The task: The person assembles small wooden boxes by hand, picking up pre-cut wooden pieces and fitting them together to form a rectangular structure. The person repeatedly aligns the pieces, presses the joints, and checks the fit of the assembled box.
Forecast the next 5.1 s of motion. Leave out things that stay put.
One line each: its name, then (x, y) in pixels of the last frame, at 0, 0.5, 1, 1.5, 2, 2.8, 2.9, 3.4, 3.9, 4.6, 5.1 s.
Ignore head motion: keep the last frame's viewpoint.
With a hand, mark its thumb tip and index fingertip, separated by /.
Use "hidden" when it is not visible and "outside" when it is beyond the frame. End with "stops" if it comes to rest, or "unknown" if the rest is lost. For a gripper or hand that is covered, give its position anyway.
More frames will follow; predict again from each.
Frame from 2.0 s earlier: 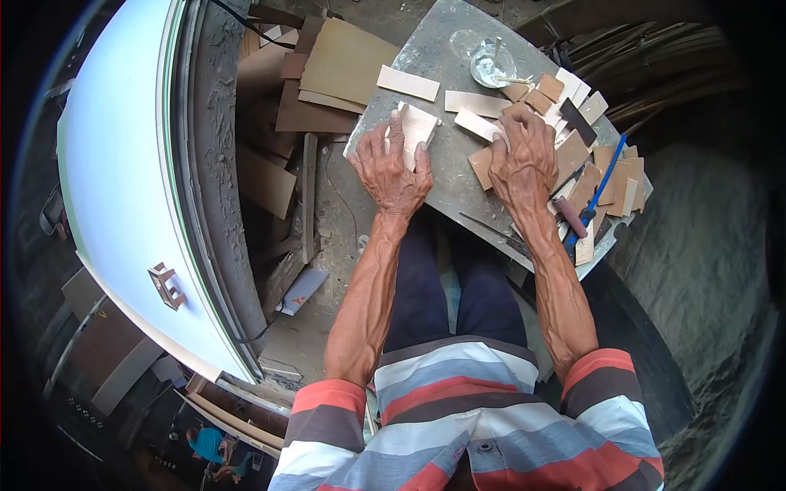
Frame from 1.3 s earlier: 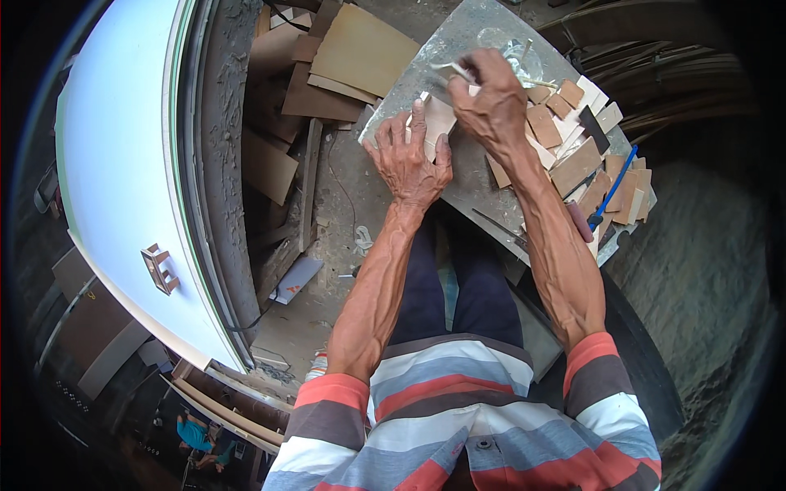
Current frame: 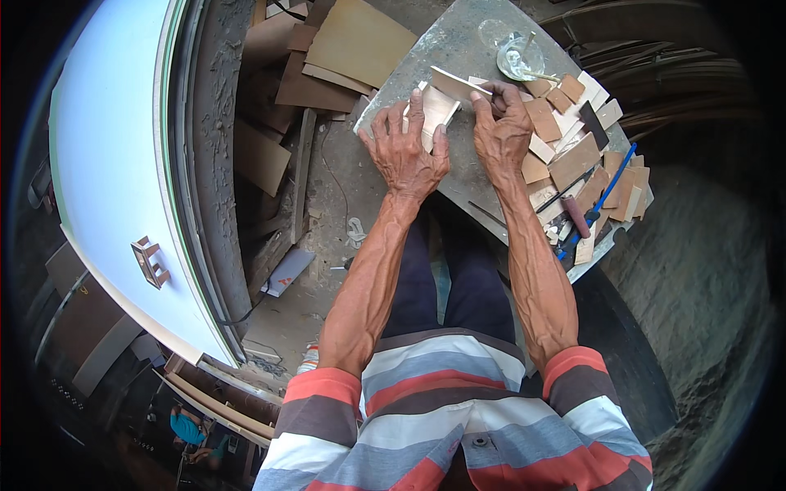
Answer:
long pale wooden strip: (458, 86) (444, 85) (438, 87) (441, 86) (437, 85) (420, 83) (425, 82) (434, 77) (447, 69) (452, 77) (458, 80)
left hand: (439, 132)/(416, 93) (439, 131)/(417, 93) (442, 131)/(418, 91) (445, 130)/(421, 91) (443, 129)/(419, 91) (418, 126)/(401, 90) (417, 124)/(398, 88) (416, 122)/(398, 87) (423, 125)/(404, 88) (423, 124)/(408, 93) (429, 124)/(415, 119)
right hand: (476, 97)/(482, 91) (467, 101)/(470, 94) (478, 102)/(460, 91) (477, 104)/(462, 89) (473, 99)/(459, 87) (453, 97)/(437, 88) (457, 98)/(441, 88) (455, 86)/(447, 81) (470, 84)/(463, 80) (471, 93)/(466, 86) (469, 101)/(469, 98)

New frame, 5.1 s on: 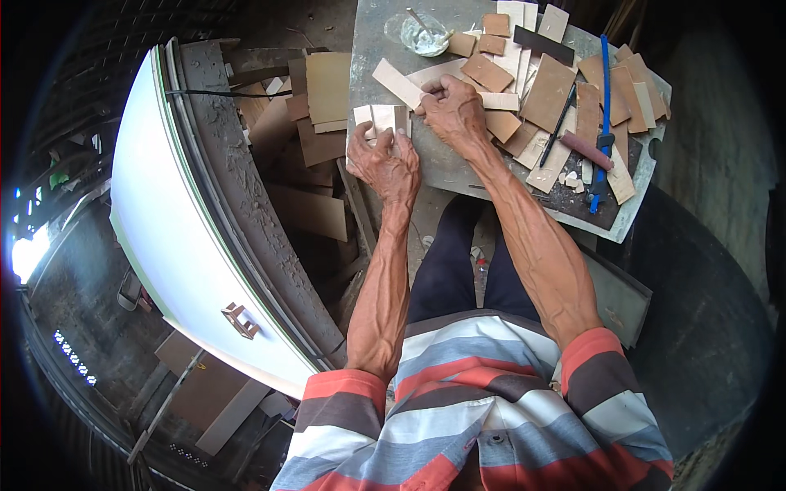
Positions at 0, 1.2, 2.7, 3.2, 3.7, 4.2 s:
long pale wooden strip: (400, 85) (403, 88) (451, 106) stops
small pale wooden panel: (364, 119) (364, 119) (379, 103) hidden hidden hidden
thin glue applicator stick: (419, 21) (419, 21) (419, 21) (441, 33) (420, 19) (419, 24)
left hand: (401, 134)/(392, 135) (402, 131)/(409, 118) (388, 108)/(367, 102) (441, 120)/(407, 83) (463, 112)/(423, 61) (464, 103)/(421, 55)
right hand: (424, 96)/(426, 92) (426, 126)/(433, 127) (490, 118)/(503, 115) (479, 22)/(486, 22) (448, 20)/(431, 8) (441, 22)/(446, 15)

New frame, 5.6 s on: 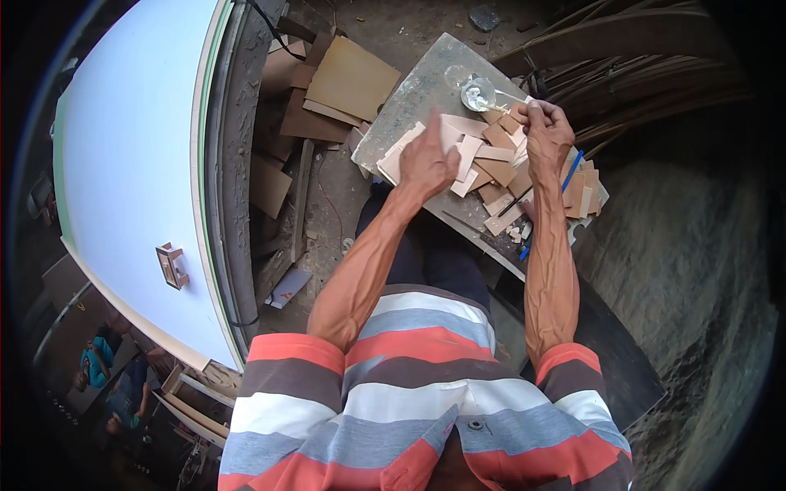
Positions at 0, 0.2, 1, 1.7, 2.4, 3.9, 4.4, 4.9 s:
small pale wooden panel: hidden (390, 148) (420, 158) (425, 162) (427, 159) (424, 161) hidden hidden
thin glue applicator stick: (512, 97) (513, 123) (439, 162) (450, 160) (446, 162) (459, 164) (492, 98) (483, 99)
left hand: (450, 151)/(436, 110) (404, 154)/(391, 135) (413, 146)/(415, 150) (422, 154)/(424, 158) (424, 152)/(424, 156) (420, 154)/(425, 159) (441, 150)/(448, 103) (449, 152)/(464, 107)
right hand: (530, 103)/(528, 104) (529, 138)/(526, 136) (458, 178)/(452, 170) (465, 174)/(456, 171) (461, 182)/(456, 176) (467, 165)/(463, 157) (503, 99)/(505, 98) (495, 99)/(497, 98)

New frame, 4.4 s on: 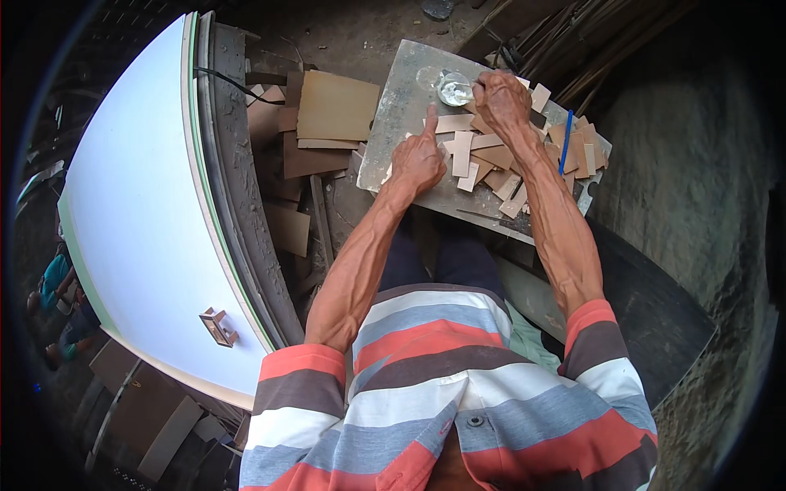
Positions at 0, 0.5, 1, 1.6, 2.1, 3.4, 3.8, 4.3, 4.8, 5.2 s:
small pale wooden panel: hidden hidden hidden hidden (462, 143) (477, 178) (473, 178) (462, 168) stops
thin glue applicator stick: (468, 88) (460, 90) (459, 90) (492, 89) (505, 152) (505, 209) (515, 190) (516, 174) (490, 172) (502, 162)
left hand: (436, 154)/(428, 108) (445, 152)/(446, 106) (447, 152)/(440, 101) (442, 139)/(423, 107) (457, 156)/(451, 155) (465, 190)/(462, 192) (460, 192)/(459, 192) (451, 164)/(457, 160) (453, 150)/(462, 162) (452, 155)/(455, 176)
right hand: (478, 87)/(480, 85) (471, 89)/(473, 87) (470, 95)/(469, 90) (517, 96)/(516, 102) (532, 176)/(526, 165) (514, 228)/(517, 223) (528, 217)/(534, 211) (528, 198)/(522, 183) (520, 194)/(520, 183) (519, 190)/(518, 180)

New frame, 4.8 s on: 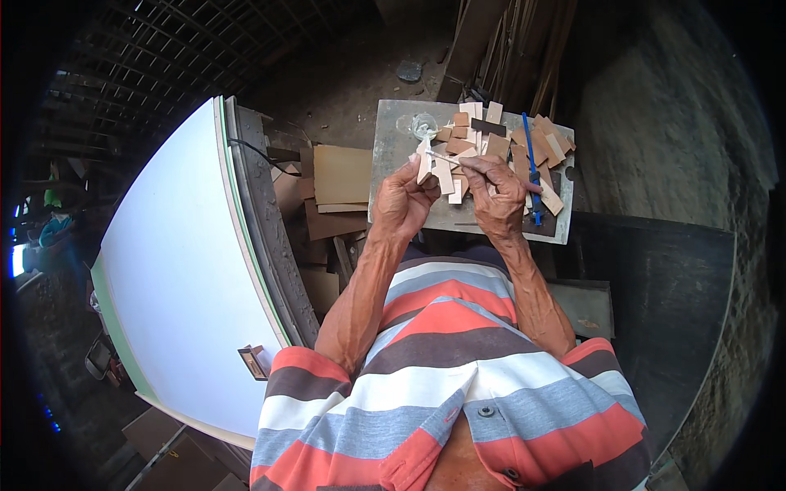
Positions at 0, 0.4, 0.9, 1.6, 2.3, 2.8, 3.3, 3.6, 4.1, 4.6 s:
thin glue applicator stick: (442, 157) (450, 149) (442, 169) (441, 177) (450, 159) (457, 154) (437, 159) (449, 159) (451, 156) (446, 184)
left hand: (415, 153)/(424, 160) (415, 157)/(421, 170) (408, 162)/(416, 170) (408, 164)/(416, 174) (421, 174)/(414, 173) (420, 175)/(419, 178) (409, 172)/(420, 171) (405, 171)/(416, 171) (417, 172)/(430, 172) (410, 169)/(419, 173)
right hand: (470, 166)/(467, 158) (471, 165)/(466, 157) (464, 179)/(458, 174) (468, 182)/(460, 178) (476, 176)/(474, 168) (475, 172)/(474, 164) (460, 173)/(455, 168) (473, 171)/(463, 169) (473, 163)/(466, 163) (470, 185)/(460, 185)

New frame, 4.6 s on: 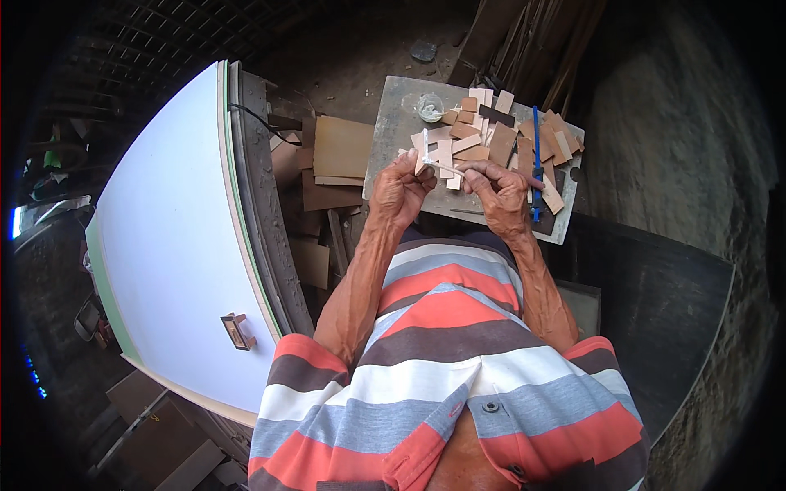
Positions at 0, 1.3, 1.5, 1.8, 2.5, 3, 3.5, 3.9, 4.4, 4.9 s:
partly assembled wooden box: hidden (396, 156) (396, 156) (396, 156) (404, 180) (397, 191) (386, 174) (401, 163) stops
small pale wooden panel: (421, 151) (391, 184) (394, 176) (404, 177) (426, 167) (424, 176) (419, 145) (420, 138) (423, 145) (426, 146)
thin glue applicator stick: (446, 168) (446, 109) stops
left hand: (410, 148)/(420, 154) (385, 187)/(386, 187) (388, 179)/(393, 173) (395, 178)/(401, 168) (394, 198)/(391, 205) (396, 196)/(382, 206) (369, 178)/(374, 164) (378, 162)/(389, 147) (381, 165)/(393, 148) (386, 162)/(399, 146)
right hand: (471, 172)/(460, 172) (440, 104)/(442, 93) (416, 147)/(411, 154) (407, 173)/(398, 178) (430, 163)/(429, 170) (431, 174)/(429, 180) (430, 139)/(432, 137) (440, 138)/(437, 129) (434, 151)/(432, 137) (438, 153)/(433, 138)

